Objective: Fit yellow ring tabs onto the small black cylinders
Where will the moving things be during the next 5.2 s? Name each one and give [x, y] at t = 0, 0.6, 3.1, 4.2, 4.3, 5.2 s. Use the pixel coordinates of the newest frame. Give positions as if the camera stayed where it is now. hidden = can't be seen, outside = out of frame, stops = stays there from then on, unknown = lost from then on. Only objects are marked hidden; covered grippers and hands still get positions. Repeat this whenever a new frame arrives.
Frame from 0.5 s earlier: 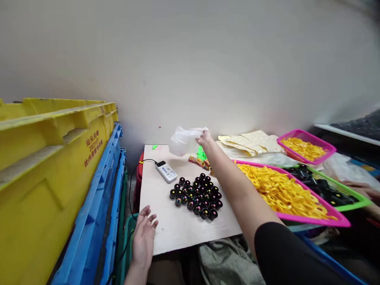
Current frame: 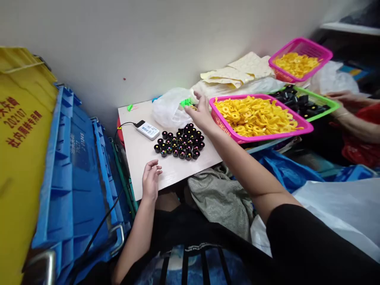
translucent white plastic bag: [171, 108] hidden [175, 93] stops
yellow ring tab: hidden hidden [194, 179] [233, 191] [234, 193] [232, 187]
small black cylinder: hidden hidden hidden [225, 188] [226, 190] [237, 189]

